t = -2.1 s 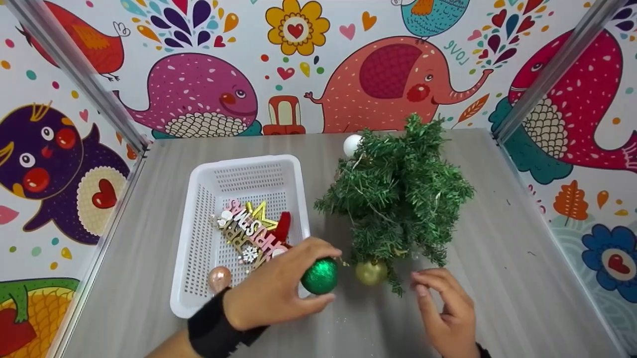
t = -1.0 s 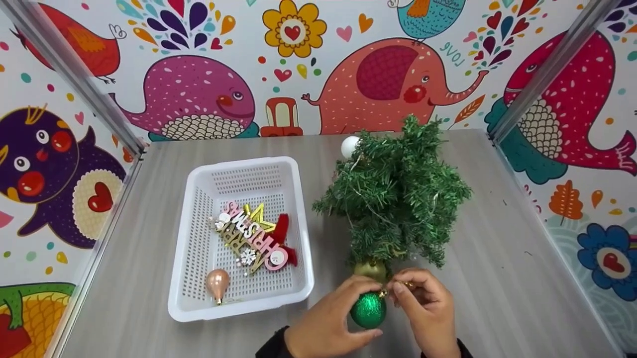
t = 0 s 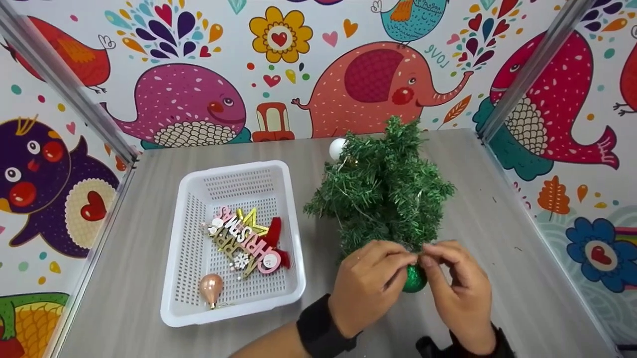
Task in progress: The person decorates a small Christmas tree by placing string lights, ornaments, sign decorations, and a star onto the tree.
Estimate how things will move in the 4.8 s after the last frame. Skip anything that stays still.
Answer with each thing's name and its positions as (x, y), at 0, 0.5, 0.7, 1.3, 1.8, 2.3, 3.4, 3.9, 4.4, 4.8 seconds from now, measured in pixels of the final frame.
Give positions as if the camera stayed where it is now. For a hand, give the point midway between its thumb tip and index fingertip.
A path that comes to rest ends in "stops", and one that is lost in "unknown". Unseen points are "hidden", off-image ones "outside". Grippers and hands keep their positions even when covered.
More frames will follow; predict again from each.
green glitter ball ornament: (413, 278) (411, 254) (406, 255) (406, 257) (411, 254) stops
rose-gold teardrop ornament: (211, 289) (211, 289) (211, 289) (211, 289) (211, 289) (211, 289) hidden (241, 240) (312, 274) (312, 278)
left hand: (407, 262) (406, 234) (401, 231) (399, 237) (345, 234) (245, 246) (216, 290) (257, 249) (330, 277) (331, 280)
right hand: (424, 257) (420, 231) (417, 228) (415, 237) (450, 241) (454, 261) (449, 270) (438, 270) (347, 277) (358, 279)

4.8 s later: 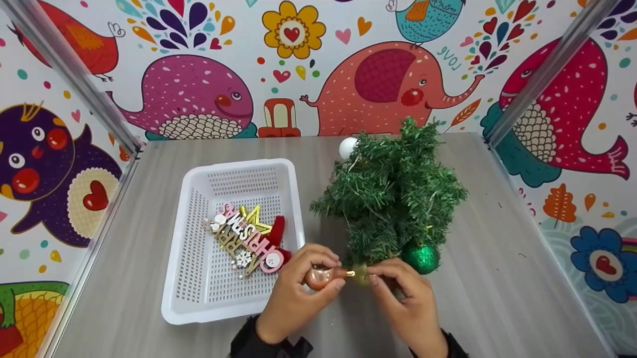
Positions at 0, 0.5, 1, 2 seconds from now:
rose-gold teardrop ornament: (321, 277) (351, 291) (359, 259) (366, 238)
left hand: (340, 281) (350, 277) (361, 240) (363, 205)
right hand: (367, 280) (350, 276) (369, 234) (375, 204)

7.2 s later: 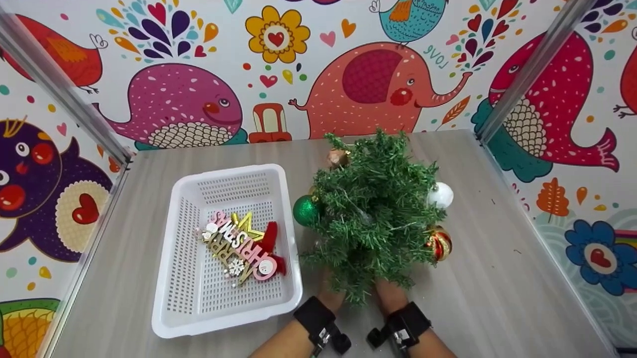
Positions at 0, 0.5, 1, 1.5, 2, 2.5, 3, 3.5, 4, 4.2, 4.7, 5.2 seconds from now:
Merry Christmas sign: (238, 248) (238, 248) (238, 248) (239, 250) (234, 249) (230, 230) (226, 208) (264, 219) (378, 299) (381, 309) (386, 317) (388, 332)
right hand: (375, 287) (381, 277) (373, 268) (373, 283) (371, 279) (373, 285) (362, 293) (360, 319) unknown

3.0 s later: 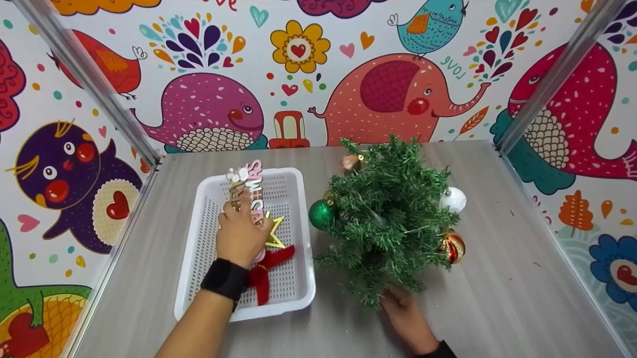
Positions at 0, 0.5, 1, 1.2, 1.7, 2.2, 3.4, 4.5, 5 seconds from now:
Merry Christmas sign: (247, 207) (282, 213) (387, 297) (390, 307) (395, 315) (397, 329) (388, 276) (370, 282) (374, 287)
left hand: (256, 208) (292, 226) (377, 306) (387, 316) (387, 323) (385, 304) (364, 220) (352, 215) (358, 242)
right hand: (374, 298) (371, 319) unknown

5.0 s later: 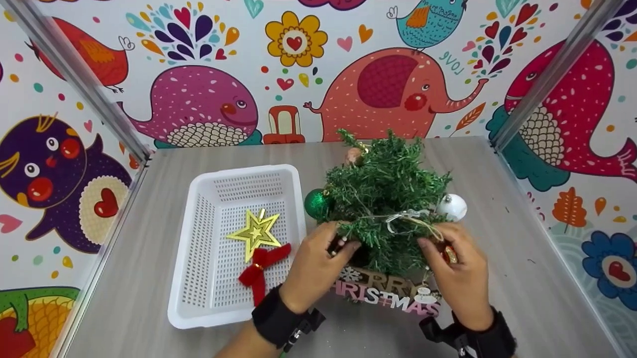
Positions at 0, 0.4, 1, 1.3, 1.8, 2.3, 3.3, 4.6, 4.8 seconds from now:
red velvet bow: (259, 270) (259, 270) (259, 270) (259, 270) (260, 268) (262, 261) (367, 302) (388, 252) (388, 250)
left hand: (357, 242) (355, 239) (298, 219) (270, 230) (261, 266) (262, 262) (362, 300) (367, 257) (366, 252)
right hand: (423, 242) (427, 247) (472, 260) (469, 272) (443, 282) (444, 284) (406, 298) (400, 246) (404, 252)

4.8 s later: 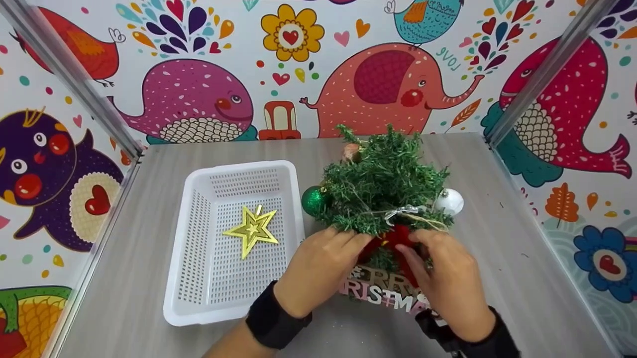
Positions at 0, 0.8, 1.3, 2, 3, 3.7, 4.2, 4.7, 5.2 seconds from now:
gold star tree topper: (252, 230) (252, 230) (252, 230) (259, 228) (285, 210) (382, 293) (442, 259) (447, 227) (464, 203)
left hand: (365, 248) (331, 240) (252, 196) (253, 228) (278, 211) (358, 269) (375, 239) (391, 199) (397, 207)
right hand: (403, 248) (421, 267) (470, 265) (454, 271) (413, 293) (387, 287) (425, 251) (418, 226) (434, 202)

